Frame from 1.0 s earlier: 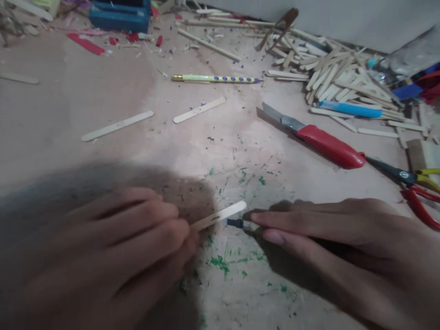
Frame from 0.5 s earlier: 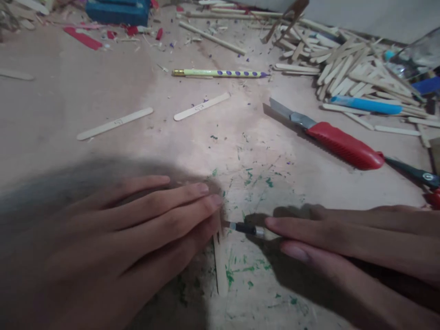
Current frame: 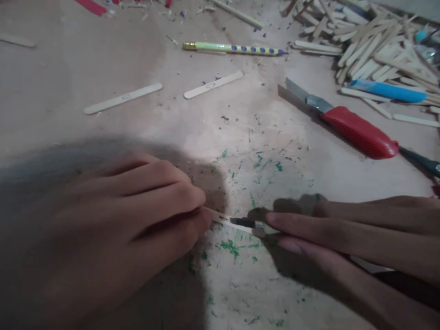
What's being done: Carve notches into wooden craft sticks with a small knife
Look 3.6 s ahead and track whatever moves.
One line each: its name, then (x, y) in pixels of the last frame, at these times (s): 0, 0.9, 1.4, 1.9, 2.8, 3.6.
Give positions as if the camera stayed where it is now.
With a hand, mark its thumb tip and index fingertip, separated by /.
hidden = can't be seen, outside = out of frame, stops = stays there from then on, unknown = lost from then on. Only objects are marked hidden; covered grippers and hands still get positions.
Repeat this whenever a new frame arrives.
small wooden-handled carving knife: (265, 227) (258, 221) (252, 224) (257, 224) stops
left hand: (201, 211)/(205, 214) (208, 213)/(206, 221) (203, 214)/(205, 221) (194, 243)/(205, 229) (200, 219)/(204, 222) (204, 222)/(201, 227)
right hand: (310, 274)/(292, 231) (281, 233)/(247, 217) (273, 239)/(242, 227) (277, 227)/(248, 214) (278, 229)/(253, 210) (286, 245)/(255, 222)

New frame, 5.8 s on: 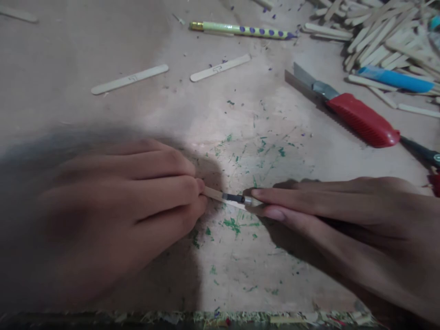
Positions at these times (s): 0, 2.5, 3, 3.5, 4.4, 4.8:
notched wooden craft stick: (225, 199) (229, 222) (225, 221) (220, 219) (218, 215) (216, 215)
small wooden-handled carving knife: (254, 203) (278, 206) (267, 211) (276, 224) (255, 224) (252, 222)
left hand: (204, 196)/(195, 221) (188, 213)/(204, 234) (183, 211)/(235, 208) (207, 237)/(213, 212) (210, 199)/(197, 219) (204, 192)/(195, 219)
right hand: (269, 207)/(242, 200) (302, 212)/(273, 206) (283, 244)/(262, 218) (296, 230)/(257, 211) (272, 304)/(250, 242) (276, 233)/(240, 222)

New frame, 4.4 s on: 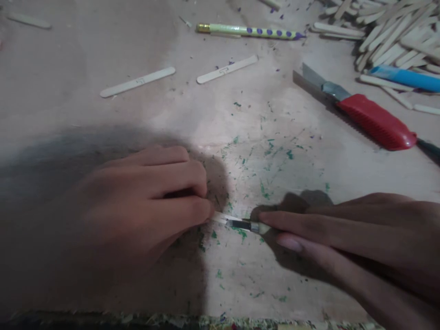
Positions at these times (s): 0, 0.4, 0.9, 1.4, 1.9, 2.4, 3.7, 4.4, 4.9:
small wooden-handled carving knife: (261, 228) (259, 227) (256, 226) (258, 227) (258, 228) (257, 226) hidden (251, 224) (255, 224)
left hand: (217, 203)/(202, 222) (211, 195)/(200, 222) (208, 200)/(193, 226) (204, 192)/(196, 224) (211, 197)/(194, 221) (221, 218)/(211, 213) (211, 194)/(182, 223) (209, 189)/(184, 223) (205, 189)/(186, 224)
right hand: (280, 312)/(257, 247) (284, 239)/(246, 226) (289, 303)/(266, 249) (279, 236)/(246, 225) (279, 240)/(247, 228) (275, 238)/(242, 227) unknown

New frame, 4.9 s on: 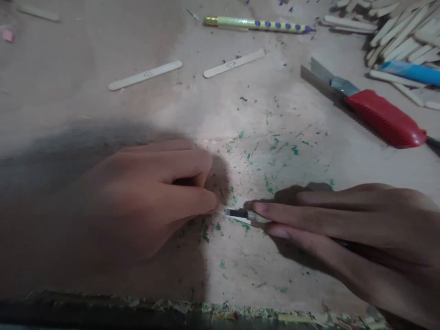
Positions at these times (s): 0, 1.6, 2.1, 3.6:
left hand: (211, 181)/(191, 216) (220, 207)/(206, 205) (220, 186)/(187, 214) (219, 185)/(188, 214)

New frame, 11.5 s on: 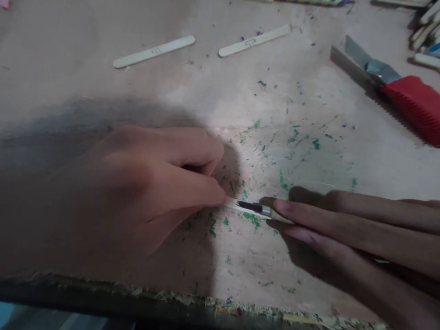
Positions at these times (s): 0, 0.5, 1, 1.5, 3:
left hand: (234, 200)/(202, 217) (228, 205)/(201, 217) (224, 203)/(189, 216) (226, 202)/(188, 219) (230, 198)/(204, 216)
right hand: (307, 233)/(267, 209) (309, 239)/(274, 204) (305, 245)/(282, 210) unknown

